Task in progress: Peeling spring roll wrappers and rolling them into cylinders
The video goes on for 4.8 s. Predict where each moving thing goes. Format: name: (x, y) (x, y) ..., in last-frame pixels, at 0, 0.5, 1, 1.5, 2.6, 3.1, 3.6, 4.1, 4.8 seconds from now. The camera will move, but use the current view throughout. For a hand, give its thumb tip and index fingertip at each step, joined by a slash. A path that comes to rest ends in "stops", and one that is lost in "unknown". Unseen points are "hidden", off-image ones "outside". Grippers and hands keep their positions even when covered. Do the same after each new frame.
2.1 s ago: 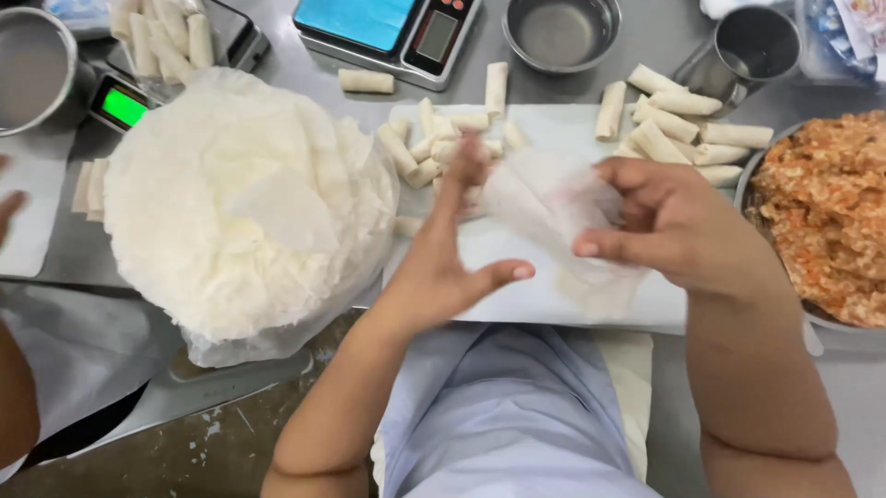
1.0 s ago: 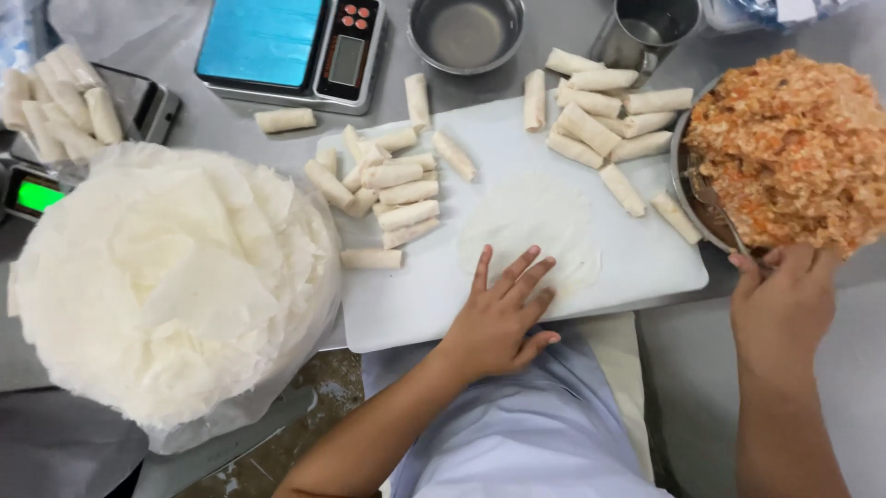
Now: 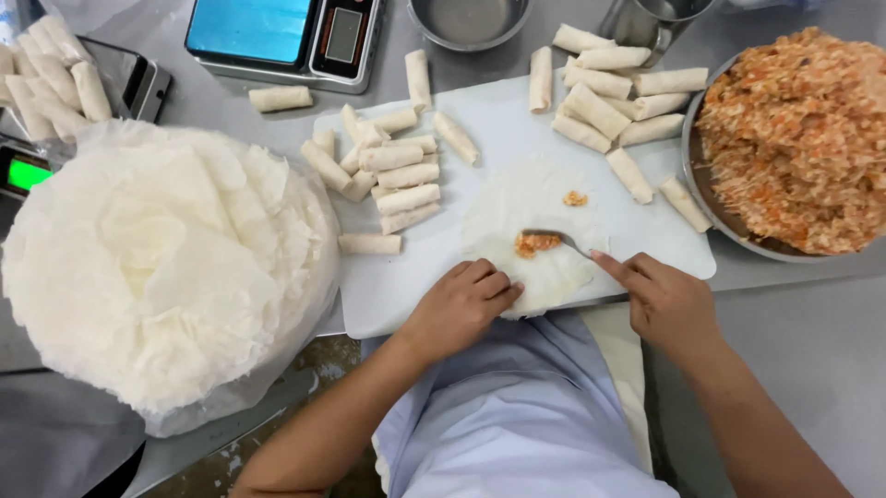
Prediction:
spring roll wrapper: (533, 235) (535, 231) (529, 237) (547, 193) (556, 239) (546, 237) (572, 241) (536, 249) (531, 242)
metal fork: (569, 243) (758, 214) (591, 248) (738, 214) stops
left hand: (512, 299)/(516, 294) (516, 317)/(524, 302) (531, 313)/(531, 303) (522, 208)/(537, 168) (516, 277)/(532, 257) (521, 274)/(531, 245) (532, 289)/(551, 251) (500, 279)/(505, 273) (553, 328)/(556, 274)
right hand: (639, 277)/(596, 259) (806, 274)/(780, 240) (645, 285)/(646, 313) (635, 217)/(632, 195) (578, 252)/(609, 239) (564, 261)/(568, 257) (638, 253)/(651, 289) (568, 277)/(553, 268) (447, 147)/(482, 77)

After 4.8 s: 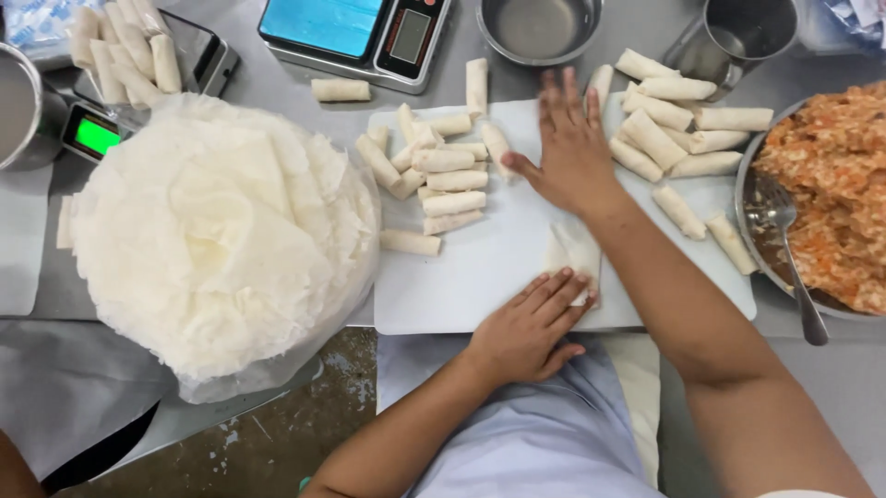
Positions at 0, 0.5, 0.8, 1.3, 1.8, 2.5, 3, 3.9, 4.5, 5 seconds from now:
spring roll wrapper: (572, 260) (573, 264) (575, 268) (572, 252) (576, 249) (582, 225) (621, 70) (608, 67) stops
spring roll wrapper: hidden hidden hidden hidden hidden hidden hidden (554, 276) (577, 246) (574, 256)
left hand: (584, 348)/(593, 296) (585, 345)/(585, 302) (578, 339)/(583, 283) (559, 278)/(572, 263) (553, 271)/(565, 252) (563, 230)/(576, 191) (374, 296)/(387, 285) (489, 247)/(501, 237) (564, 280)/(581, 221) (551, 308)/(530, 250)
right hand: (498, 156)/(541, 91) (584, 287)/(567, 217) (585, 336)/(602, 282) (582, 281)/(583, 261) (599, 266)/(589, 257) (575, 249)/(591, 192) (578, 125)/(599, 83) (632, 223)/(621, 255) (682, 23)/(681, 36) (556, 239)/(567, 180)

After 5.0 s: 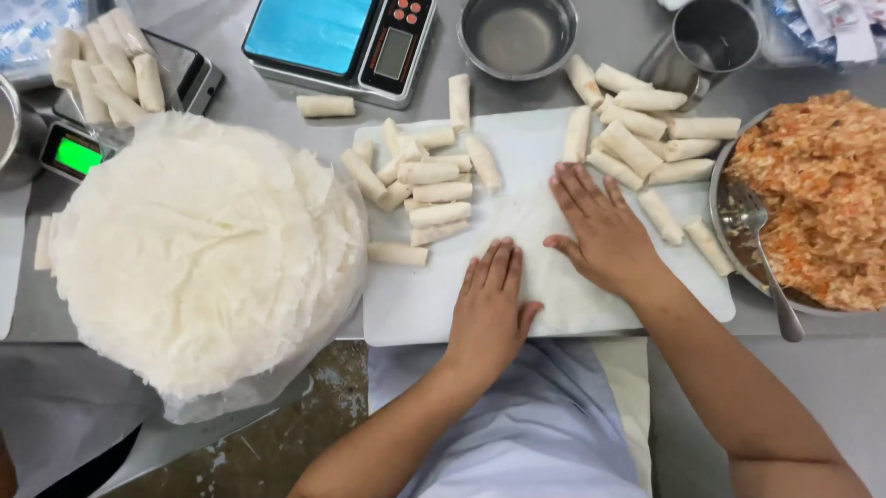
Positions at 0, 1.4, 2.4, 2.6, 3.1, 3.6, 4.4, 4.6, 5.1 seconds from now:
metal fork: (763, 260) (763, 260) (813, 284) (813, 290) (624, 283) (775, 263) stops
spring roll wrapper: (561, 256) (554, 258) (579, 265) (579, 265) (575, 274) (572, 243) (553, 245) (564, 241) (564, 226)
left hand: (539, 309)/(517, 251) (545, 300)/(528, 243) (548, 337)/(582, 327) (546, 328)/(571, 328) (570, 332)/(571, 330) (579, 285)/(597, 268) (524, 279)/(536, 264) (550, 296)/(569, 257) (547, 252)/(564, 233)
right hand: (542, 240)/(552, 181) (538, 277)/(529, 223) (876, 349)/(858, 375) (869, 351)/(855, 377) (714, 326)/(657, 296) (601, 303)/(606, 255) (559, 302)/(557, 270) (572, 294)/(577, 263) (571, 253)/(571, 235)

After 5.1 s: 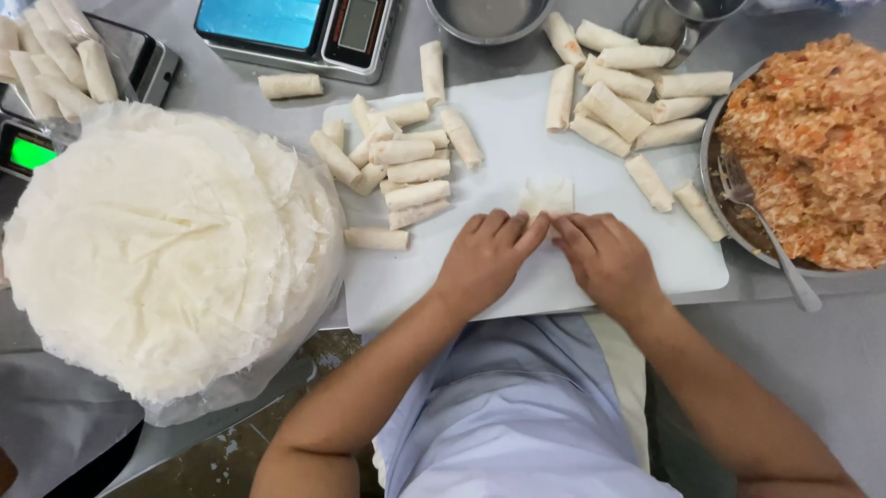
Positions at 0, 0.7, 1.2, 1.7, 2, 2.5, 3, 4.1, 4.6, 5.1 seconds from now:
spring roll wrapper: (545, 208) (550, 213) (552, 264) (539, 211) (625, 34) stops
spring roll wrapper: hidden hidden hidden hidden hidden outside (352, 255) (475, 228) (557, 261) (542, 236)
left hand: (530, 235)/(546, 215) (531, 210)/(546, 200) (523, 270)/(544, 252) (515, 261)/(512, 205) (244, 276)/(213, 265) outside (217, 223)/(243, 228) (70, 239)/outside (498, 218)/(503, 191) (541, 275)/(523, 216)
right hand: (555, 235)/(554, 216) (561, 216)/(560, 202) (562, 278)/(557, 256) (546, 222)/(556, 230) (554, 72)/(576, 35) (287, 317)/(250, 259) (428, 219)/(435, 215) (459, 197)/(462, 183) (586, 204)/(586, 185) (612, 125)/(610, 92)

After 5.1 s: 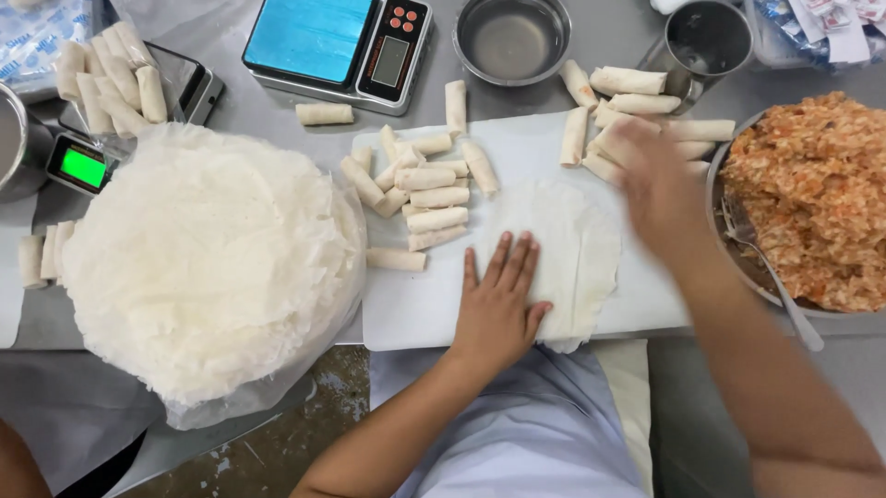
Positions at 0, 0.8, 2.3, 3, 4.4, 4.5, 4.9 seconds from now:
metal fork: (768, 270) (768, 270) (617, 260) (756, 243) (749, 280) stops
spring roll wrapper: (556, 263) (556, 263) (556, 263) (565, 228) (539, 243) (538, 247) (541, 252)
left hand: (551, 302)/(535, 246) (558, 327)/(521, 250) (508, 326)/(526, 315) (525, 226)/(523, 228) (525, 299)/(537, 270) (537, 317)/(540, 264) (547, 320)/(545, 265)
right hand: (621, 167)/(620, 137) (566, 250)/(566, 191) (687, 291)/(645, 273) (780, 267)/(776, 244) (540, 297)/(535, 273) (556, 280)/(543, 237) (550, 255)/(546, 188)

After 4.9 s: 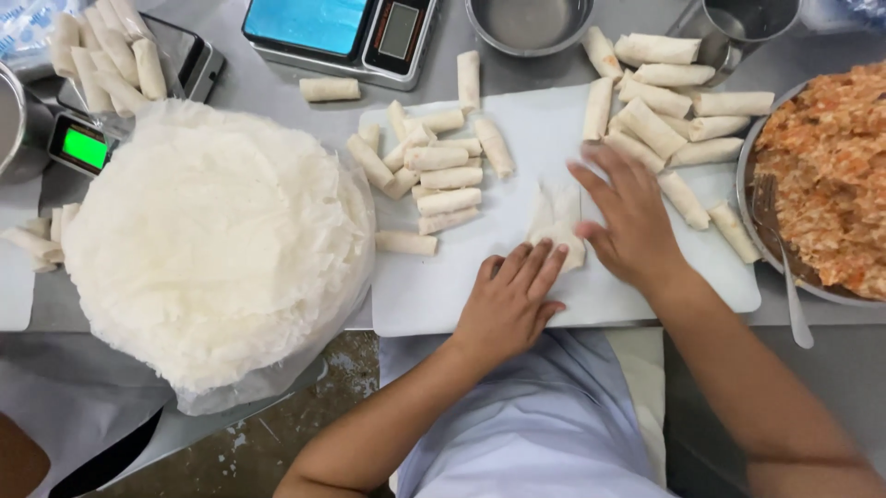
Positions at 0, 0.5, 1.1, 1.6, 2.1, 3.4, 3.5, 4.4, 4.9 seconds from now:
metal fork: (784, 263) (784, 263) (784, 263) (784, 263) (784, 263) (855, 248) (837, 262) (809, 238) (818, 248)
spring roll wrapper: (556, 232) (555, 217) (559, 216) (562, 245) (508, 80) stops
spring roll wrapper: hidden hidden hidden hidden (253, 211) (580, 249) (580, 249) (594, 224) (578, 225)
left hand: (566, 304)/(565, 247) (539, 245)/(557, 220) (538, 225)/(549, 204) (546, 245)/(548, 194) (242, 242)/(225, 235) (607, 365)/(629, 276) (581, 365)/(629, 277) (553, 222)/(554, 226) (560, 277)/(596, 249)
right hand: (571, 236)/(568, 165) (565, 245)/(569, 221) (574, 224)/(577, 205) (540, 262)/(548, 235) (376, 250)/(359, 155) (883, 338)/(865, 275) (864, 354)/(856, 287) (855, 288)/(835, 265) (749, 221)/(746, 223)

